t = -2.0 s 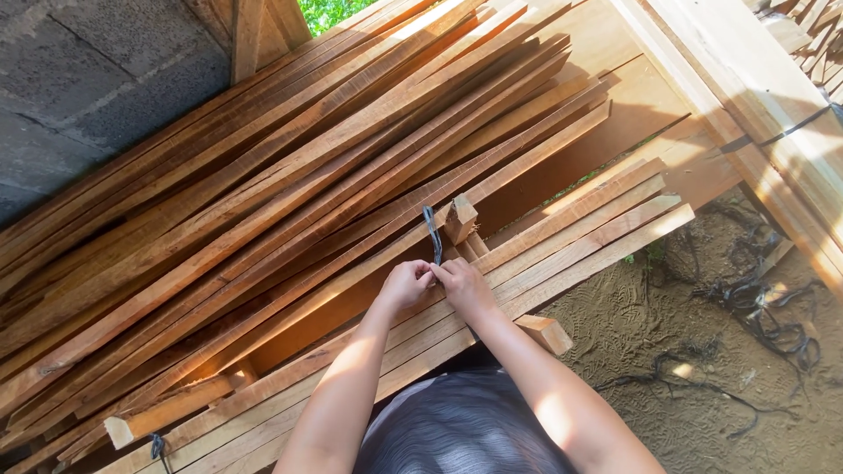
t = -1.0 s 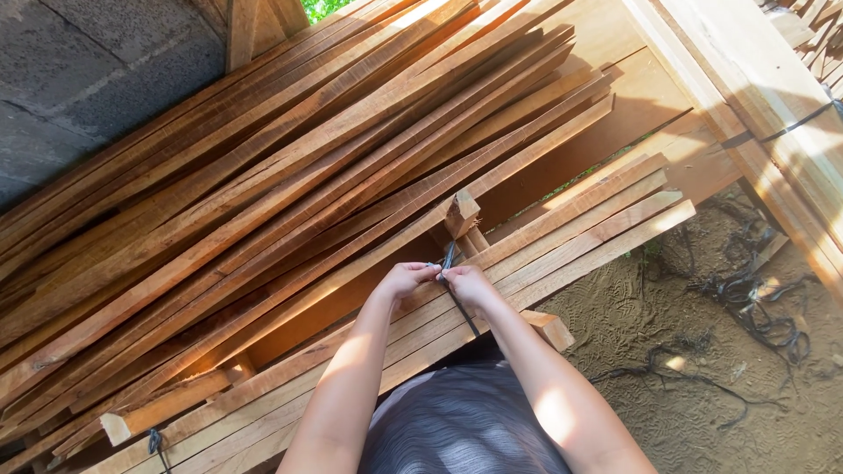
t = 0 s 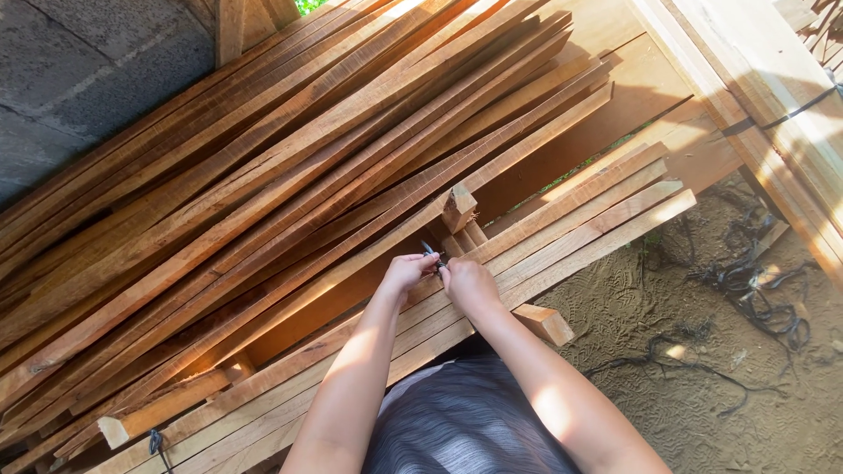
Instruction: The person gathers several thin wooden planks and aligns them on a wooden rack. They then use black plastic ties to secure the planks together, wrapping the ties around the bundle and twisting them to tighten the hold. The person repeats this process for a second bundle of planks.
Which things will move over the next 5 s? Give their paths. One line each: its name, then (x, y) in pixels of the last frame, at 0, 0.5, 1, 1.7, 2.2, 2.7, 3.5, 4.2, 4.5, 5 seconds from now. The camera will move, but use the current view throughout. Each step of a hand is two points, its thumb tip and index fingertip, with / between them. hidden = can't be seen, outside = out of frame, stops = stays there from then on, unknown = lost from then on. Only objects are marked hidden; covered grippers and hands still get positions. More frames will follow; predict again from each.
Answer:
bundle of thin wooden planks: (369, 355) (369, 355) (369, 355) (369, 355) (369, 355) (369, 355) (369, 355) (369, 355) (369, 355) (340, 352)
left hand: (438, 254)/(435, 260) (430, 243)/(426, 248) (431, 248)/(429, 248) (440, 274)/(441, 273) (431, 284)/(434, 280) (418, 373)/(372, 312) (414, 365)/(377, 324) (413, 362)/(378, 325) (413, 363)/(376, 323) (335, 402)/(354, 405)
right hand: (445, 273)/(453, 279) (444, 289)/(454, 298) (433, 269)/(435, 265) (425, 246)/(423, 252) (424, 242)/(421, 238) (433, 349)/(425, 289) (444, 350)/(425, 291) (450, 342)/(421, 291) (440, 347)/(414, 288) (333, 337)/(367, 307)

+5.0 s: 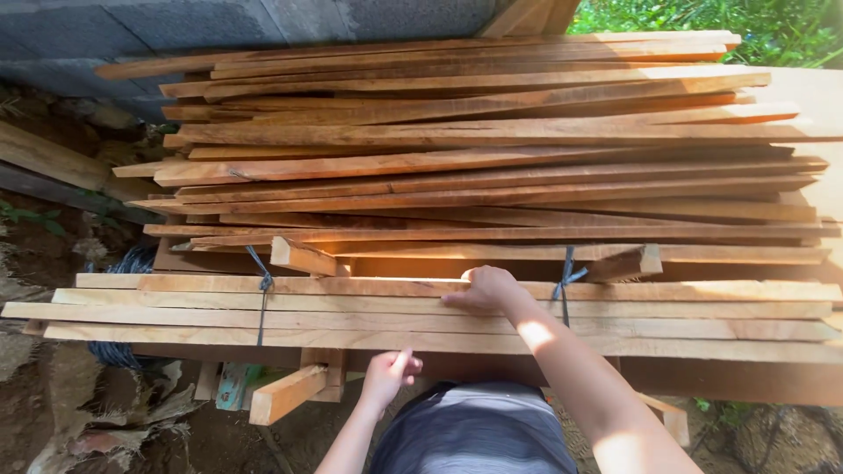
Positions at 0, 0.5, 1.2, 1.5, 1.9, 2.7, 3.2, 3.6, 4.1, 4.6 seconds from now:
bundle of thin wooden planks: (435, 316) (424, 318) (430, 345) (433, 350) (450, 352) (485, 360) (470, 351) (476, 348) (453, 360) (428, 348)
black plastic tie: (564, 284) (564, 284) (564, 284) (564, 284) (564, 284) (581, 379) (576, 371) (573, 372) (577, 364) (577, 364)
left hand: (407, 351)/(418, 366) (407, 342)/(410, 345) (422, 363)/(422, 353) (440, 405)/(436, 405) (529, 317)/(531, 305) (641, 356)/(591, 350) (649, 359)/(585, 338) (623, 344)/(597, 338) (445, 381)/(436, 331) (390, 370)/(400, 328)
right hand: (443, 301)/(478, 297) (433, 306)/(459, 293) (445, 375)/(461, 325) (441, 382)/(459, 331) (482, 375)/(482, 366) (622, 355)/(584, 363) (624, 338)/(579, 354) (601, 365)/(570, 370) (489, 402)/(504, 354) (439, 381)/(451, 330)

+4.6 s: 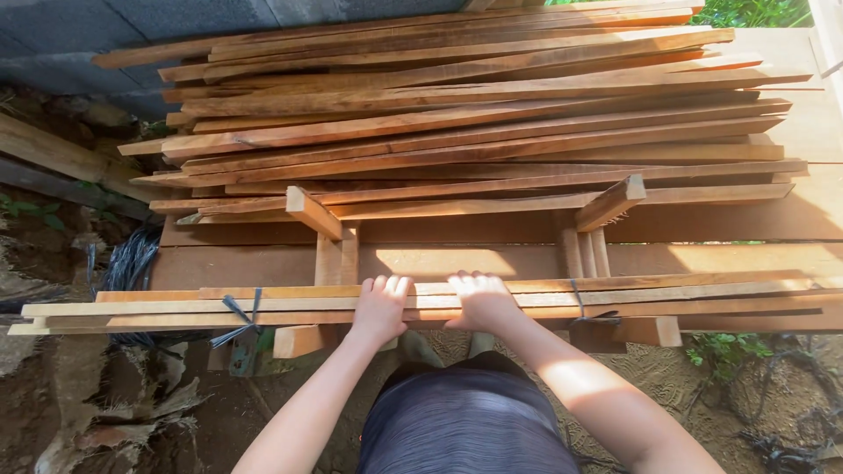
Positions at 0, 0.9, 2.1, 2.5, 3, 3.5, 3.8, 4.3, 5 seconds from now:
bundle of thin wooden planks: (435, 300) (398, 297) (346, 320) (374, 300) (421, 303) (419, 309) (423, 306) (406, 297) (414, 280)
left hand: (400, 324)/(407, 283) (341, 306)/(338, 286) (193, 337)/(241, 303) (275, 352)/(286, 353) (393, 317)/(408, 329) (398, 319)/(407, 332) (400, 314)/(410, 327) (387, 309)/(399, 313) (404, 284)/(404, 306)
right hand: (447, 328)/(456, 281) (370, 280)/(395, 266) (211, 303)/(236, 306) (291, 290)/(303, 287) (395, 282)/(419, 284) (396, 279)/(411, 298) (402, 273)/(413, 298) (397, 263)/(421, 281) (397, 246)/(419, 249)

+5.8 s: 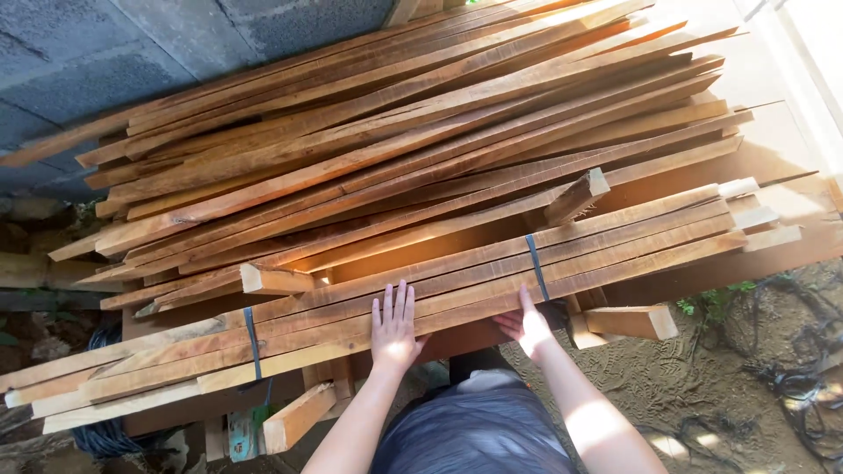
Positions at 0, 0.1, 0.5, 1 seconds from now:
right hand: (524, 279)/(508, 302) (532, 270)/(512, 288) (529, 265)/(515, 280) (499, 311)/(501, 313)

